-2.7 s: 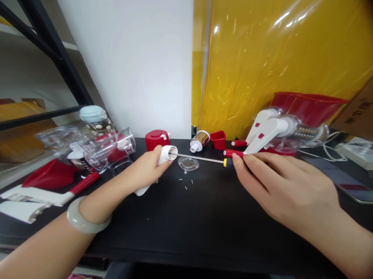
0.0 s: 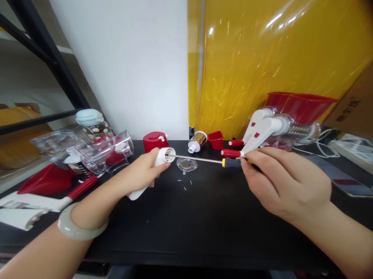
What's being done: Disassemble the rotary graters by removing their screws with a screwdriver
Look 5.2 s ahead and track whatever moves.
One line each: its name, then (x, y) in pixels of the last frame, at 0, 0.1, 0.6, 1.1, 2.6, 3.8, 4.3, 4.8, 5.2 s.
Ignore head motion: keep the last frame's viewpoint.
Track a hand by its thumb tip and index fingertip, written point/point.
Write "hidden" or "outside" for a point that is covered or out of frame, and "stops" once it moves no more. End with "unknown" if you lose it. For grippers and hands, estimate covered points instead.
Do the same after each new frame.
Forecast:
black and yellow screwdriver: (226, 163) (226, 163) (221, 161) (229, 155) (233, 166) (229, 159) (231, 155) (236, 155) (234, 152)
white crank handle with red grip: (161, 160) (161, 160) (160, 159) (161, 162) (164, 167) stops
left hand: (171, 163)/(164, 163) (170, 164)/(163, 163) (168, 163)/(160, 162) (173, 168)/(169, 166) (175, 172)/(172, 168) (175, 172)/(169, 171) (175, 172)/(170, 170) stops
right hand: (242, 164)/(244, 172) (237, 169)/(239, 164) (245, 165)/(229, 159) (246, 162)/(251, 134) (255, 168)/(256, 160) (260, 164)/(255, 155) (261, 157)/(257, 144) (299, 170)/(271, 137) (271, 160)/(280, 143)

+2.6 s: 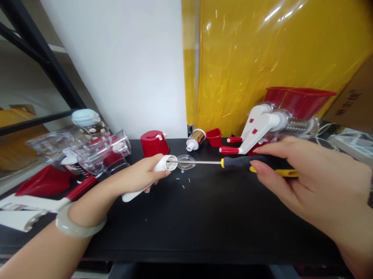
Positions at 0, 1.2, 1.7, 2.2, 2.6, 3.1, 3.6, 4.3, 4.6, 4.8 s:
black and yellow screwdriver: (228, 163) (224, 156) (227, 152) (231, 152) (230, 149) (229, 151) (232, 161) (234, 158) stops
right hand: (251, 165)/(252, 157) (256, 160)/(251, 152) (257, 154)/(253, 140) (294, 166)/(266, 132) (266, 156)/(275, 138) (267, 152)/(262, 144) (273, 165)/(265, 143) (260, 156)/(260, 147) (270, 167)/(281, 142) (270, 161)/(263, 138)

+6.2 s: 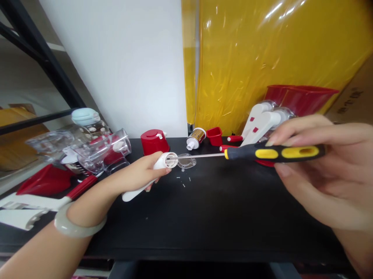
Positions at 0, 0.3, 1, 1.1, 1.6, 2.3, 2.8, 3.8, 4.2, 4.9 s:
black and yellow screwdriver: (234, 153) (236, 158) (237, 159) (237, 159) (233, 160) (243, 156) (238, 151) (237, 163) (237, 167) (228, 166)
white crank handle with red grip: (161, 164) (161, 164) (161, 165) (161, 165) (162, 165) (169, 169) (169, 164) (165, 156) (145, 154) (151, 155)
small silver screw: hidden hidden hidden hidden hidden (196, 187) (190, 187) (177, 187) stops
left hand: (173, 169)/(170, 166) (174, 170)/(171, 166) (174, 171)/(172, 165) (173, 170)/(172, 166) (174, 171)/(172, 167) (167, 171)/(170, 167) (183, 183)/(178, 164) (177, 164)/(174, 160) (149, 136)/(159, 145) (146, 138)/(163, 143)
right hand: (273, 167)/(284, 148) (276, 158)/(266, 146) (278, 152)/(270, 147) (272, 159)/(277, 155) (273, 169)/(270, 160) (268, 143)/(273, 132) (261, 139)/(267, 130) unknown

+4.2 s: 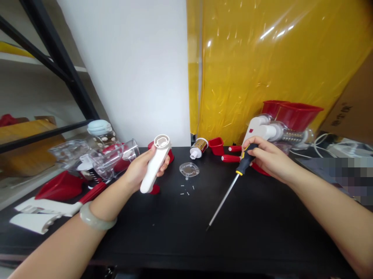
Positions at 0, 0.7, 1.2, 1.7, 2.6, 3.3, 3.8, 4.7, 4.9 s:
black and yellow screwdriver: (238, 175) (230, 175) (220, 191) (209, 186) (191, 194) stops
white crank handle with red grip: (156, 163) (161, 163) (166, 168) (165, 173) (164, 182) (167, 182) (165, 175) stops
flat white crank cover plate: (154, 170) (160, 171) (165, 176) (163, 182) (164, 188) (167, 188) (164, 182) stops
left hand: (160, 146)/(167, 154) (158, 149)/(171, 153) (167, 157)/(176, 154) (172, 157)/(175, 159) (170, 156)/(176, 169) (174, 158)/(177, 167) (169, 154)/(175, 162) (168, 154)/(175, 169) (170, 154)/(177, 164)
right hand: (246, 152)/(245, 148) (239, 154)/(241, 151) (232, 179)/(231, 182) (225, 179)/(220, 178) (173, 166)/(179, 167) (175, 166)/(180, 168) (175, 166)/(179, 167) (176, 163)/(177, 164) (174, 163)/(178, 163)

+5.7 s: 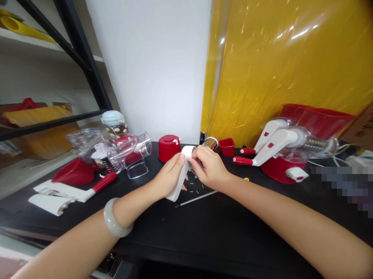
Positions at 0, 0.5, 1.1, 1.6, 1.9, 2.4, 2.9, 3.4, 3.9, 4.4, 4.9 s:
white crank handle with red grip: (180, 173) (180, 172) (180, 174) (181, 174) (180, 174) (179, 172) (180, 169) (181, 169) (184, 166) (185, 168) (190, 163)
left hand: (188, 154)/(189, 164) (186, 152)/(188, 164) (185, 151)/(189, 165) (186, 149)/(190, 164) (185, 150)/(188, 164) (181, 150)/(187, 159) (182, 148)/(185, 153) (182, 148)/(180, 146) (187, 155)/(192, 156) (185, 159)/(194, 155) (189, 171)/(194, 149)
right hand: (191, 160)/(196, 167) (190, 161)/(193, 162) (190, 162)/(193, 162) (193, 159)/(193, 163) (189, 161)/(192, 160) (184, 158)/(187, 158) (187, 152)/(187, 155) (189, 152)/(188, 155) (190, 164)/(195, 154) (197, 170)/(201, 168) (194, 167)/(194, 176)

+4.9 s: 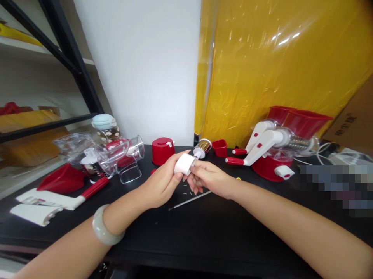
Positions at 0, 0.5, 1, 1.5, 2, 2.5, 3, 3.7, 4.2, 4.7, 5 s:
white crank handle with red grip: (182, 166) (182, 170) (176, 168) (170, 167) (174, 170) (175, 173) (167, 167) (160, 166) (159, 164) (171, 162) (171, 168)
flat white crank cover plate: (178, 182) (180, 180) (183, 178) (175, 178) (177, 177) (178, 179) (219, 171) (185, 168) (168, 176) (157, 187) (157, 187)
left hand: (181, 173)/(186, 152) (185, 184)/(190, 159) (181, 173)/(184, 162) (169, 159)/(178, 154) (177, 151)/(184, 158) (183, 150)/(186, 166) (176, 147)/(176, 166) (178, 154)/(171, 160) (175, 161)/(167, 154) (177, 171)/(179, 161) (177, 176)/(182, 168)
right hand: (186, 169)/(187, 178) (184, 174)/(186, 181) (181, 173)/(186, 186) (180, 174)/(187, 159) (186, 164)/(183, 162) (189, 163)/(186, 164) (211, 149)/(204, 154) (190, 152)/(195, 155) (173, 159)/(176, 161) (194, 158)/(190, 157) (179, 172)/(180, 174)

